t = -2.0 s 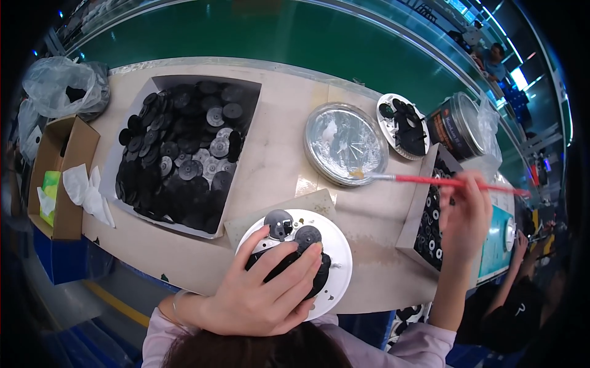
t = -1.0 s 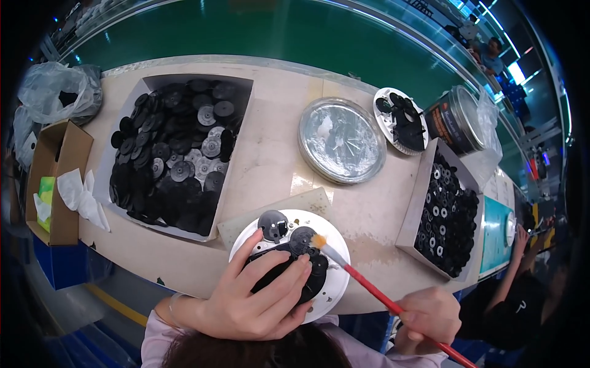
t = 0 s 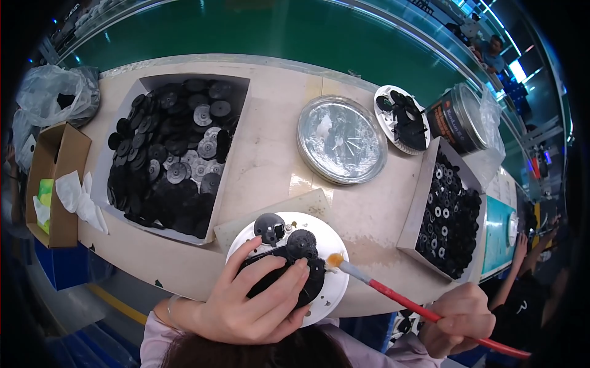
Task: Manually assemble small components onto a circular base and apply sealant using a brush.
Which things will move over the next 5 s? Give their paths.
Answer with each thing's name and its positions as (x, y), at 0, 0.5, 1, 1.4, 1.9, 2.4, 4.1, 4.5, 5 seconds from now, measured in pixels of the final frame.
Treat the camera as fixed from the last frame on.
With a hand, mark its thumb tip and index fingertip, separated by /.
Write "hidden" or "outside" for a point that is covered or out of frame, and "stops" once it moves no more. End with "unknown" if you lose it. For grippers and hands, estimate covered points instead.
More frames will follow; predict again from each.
red-handled brush: (430, 316) (461, 201) (425, 185) stops
white circular base with black mechanism: (288, 268) (292, 259) (285, 206) (243, 40) (214, 22) stops
white circular base with black mechanism: hidden hidden hidden hidden (398, 299) (482, 313) (290, 271) stops
left hand: (297, 306)/(300, 278) (301, 304)/(300, 274) (287, 272)/(272, 189) (268, 37)/(260, 14) (199, 7)/outside (198, 44)/outside (307, 301)/(295, 251) (311, 299)/(294, 249) (314, 302)/(294, 250)
right hand: (433, 348)/(435, 326) (451, 194)/(450, 179) (491, 218)/(470, 210) (471, 302)/(467, 304) (401, 301)/(397, 308) (478, 318)/(487, 321) (352, 235)/(361, 239) (218, 150)/(221, 133) (298, 150)/(293, 142)

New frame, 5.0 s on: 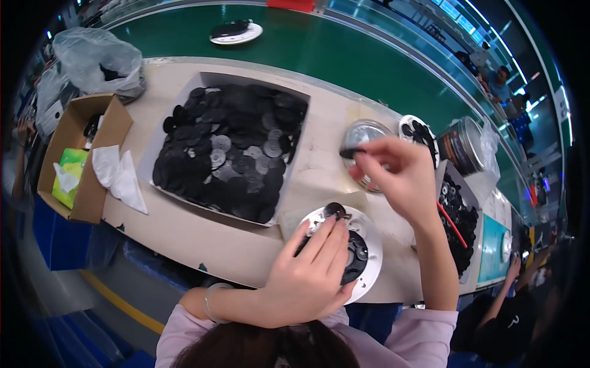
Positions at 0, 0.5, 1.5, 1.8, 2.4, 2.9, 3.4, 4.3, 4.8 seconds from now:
white circular base with black mechanism: (337, 255) (339, 255) (338, 256) (339, 256) (338, 255) (343, 255) (349, 260) (341, 257) (338, 256)
large black plastic gear: (351, 153) (367, 228) (358, 230) stops
small black plastic gear: hidden hidden hidden hidden (468, 242) (417, 250) (380, 256) (373, 251) (368, 252)
left hand: (355, 285)/(346, 238) (353, 283)/(345, 238) (338, 281)/(354, 243) (339, 279)/(352, 241) (336, 278)/(350, 239) (342, 277)/(351, 239) (354, 261)/(363, 252) (348, 284)/(351, 262) (343, 282)/(362, 256)
right hand: (361, 158)/(355, 152) (373, 228)/(378, 231) (461, 212)/(463, 204) (451, 212)/(453, 207) (465, 243)/(468, 243) (418, 247)/(426, 243) (370, 263)/(382, 243) (368, 240)/(367, 247) (464, 196)/(466, 201)

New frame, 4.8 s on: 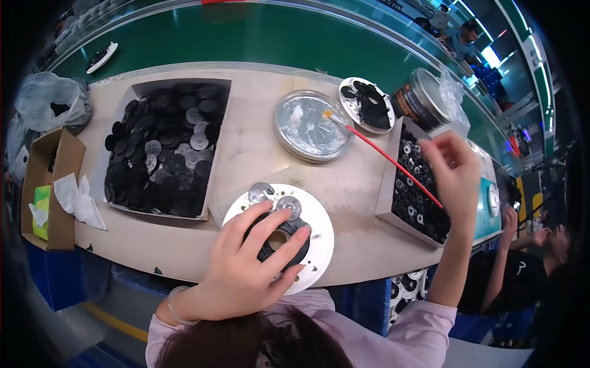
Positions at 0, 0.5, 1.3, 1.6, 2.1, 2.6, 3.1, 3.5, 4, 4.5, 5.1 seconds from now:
red-handled brush: (388, 157) (388, 157) (388, 157) (388, 157) (389, 157) (414, 123) (405, 120) (404, 263) (363, 274) (390, 281) (400, 257)
small black plastic gear: hidden (410, 183) (311, 206) (303, 217) hidden hidden hidden hidden hidden hidden (301, 221)
left hand: (294, 267)/(304, 236) (289, 267)/(304, 236) (297, 269)/(302, 239) (298, 269)/(306, 240) (299, 271)/(300, 239) (298, 269)/(297, 237) (295, 269)/(297, 235) (295, 271)/(293, 239) stops
right hand: (424, 150)/(429, 156) (411, 184)/(414, 179) (320, 205)/(323, 207) (307, 216)/(314, 216) (418, 191)/(427, 165) (452, 134)/(454, 124) (431, 112)/(421, 110) (435, 288)/(432, 269) (380, 315)/(395, 294) (409, 306)/(416, 288) (436, 263)/(425, 254)

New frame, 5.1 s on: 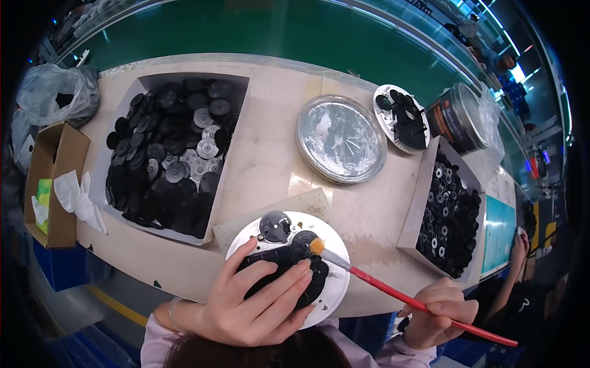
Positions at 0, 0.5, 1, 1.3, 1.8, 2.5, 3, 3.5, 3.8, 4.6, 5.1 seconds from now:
red-handled brush: (415, 304) (421, 313) (429, 309) (433, 304) (462, 225) (417, 175) stops
white circular base with black mechanism: (289, 269) (288, 272) (286, 271) (290, 270) (292, 266) (284, 208) (284, 44) (222, 17) stops
white circular base with black mechanism: hidden hidden hidden hidden hidden hidden hidden hidden (431, 345) (311, 254) (290, 261)
left hand: (300, 304)/(302, 278) (299, 305)/(302, 280) (294, 305)/(303, 280) (296, 306)/(304, 281) (299, 305)/(304, 280) (282, 254)/(270, 152) (282, 39)/(270, 11) (245, 44)/(253, 0) (242, 100)/(265, 38) (316, 240)/(326, 208) (298, 292)/(301, 209)
right hand: (451, 324)/(441, 305) (463, 328)/(454, 310) (466, 333)/(457, 308) (462, 314)/(454, 297) (489, 239)/(479, 236) (484, 241)/(482, 231) (446, 299)/(453, 305) (387, 331)/(393, 336) (433, 341)/(434, 343) (388, 249)/(393, 190) (333, 272)/(325, 257)

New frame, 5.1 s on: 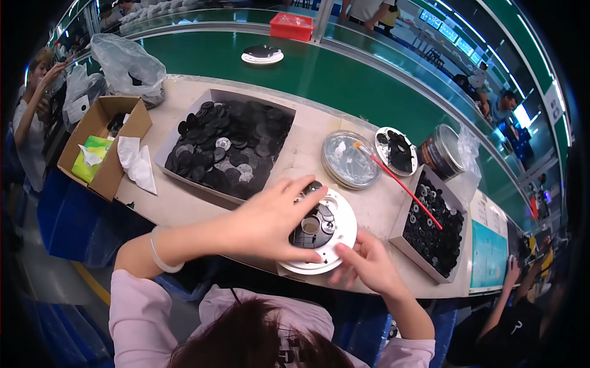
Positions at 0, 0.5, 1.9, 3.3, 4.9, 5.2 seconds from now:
white circular base with black mechanism: (312, 228) (310, 234) (307, 235) (307, 240) (308, 233) (308, 235)
large black plastic gear: hidden hidden (289, 137) (355, 195) (325, 211) (328, 210)
left hand: (316, 250)/(325, 186) (326, 258)/(323, 201) (324, 254)/(321, 204) (323, 259)/(311, 213) (316, 264)/(327, 220) (316, 264)/(330, 224)
right hand: (341, 240)/(335, 236) (342, 174)/(344, 179) (293, 137)/(294, 137) (359, 196)/(360, 202) (328, 207)/(337, 218) (329, 211)/(340, 221)

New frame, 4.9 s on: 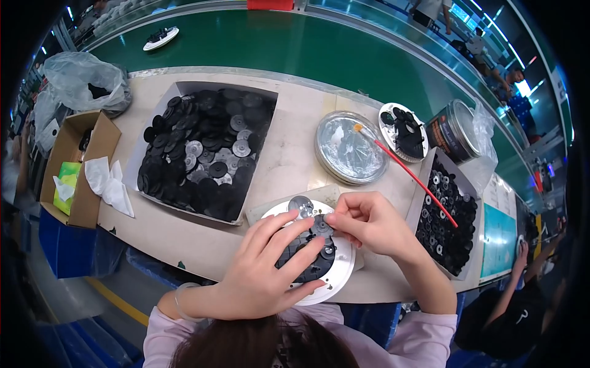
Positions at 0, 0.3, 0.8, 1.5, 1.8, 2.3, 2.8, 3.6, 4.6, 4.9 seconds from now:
small black plastic gear: hidden hidden hidden hidden hidden (460, 220) (435, 227) (345, 246) (324, 245) (324, 245)
left hand: (316, 283)/(326, 238) (316, 283)/(330, 239) (308, 280)/(327, 240) (299, 272)/(317, 236) (300, 272)/(321, 235) (295, 269)/(315, 235) (312, 274)/(328, 236) (313, 278)/(325, 242) (304, 276)/(325, 247) (305, 279)/(327, 255)
right hand: (326, 215)/(338, 227) (329, 220)/(342, 231) (475, 197)/(477, 189) (462, 211)/(467, 208) (453, 227)/(459, 221) (457, 221)/(464, 217) (476, 215)/(466, 211) (347, 233)/(347, 237) (399, 216)/(407, 219) (430, 232)/(431, 221)

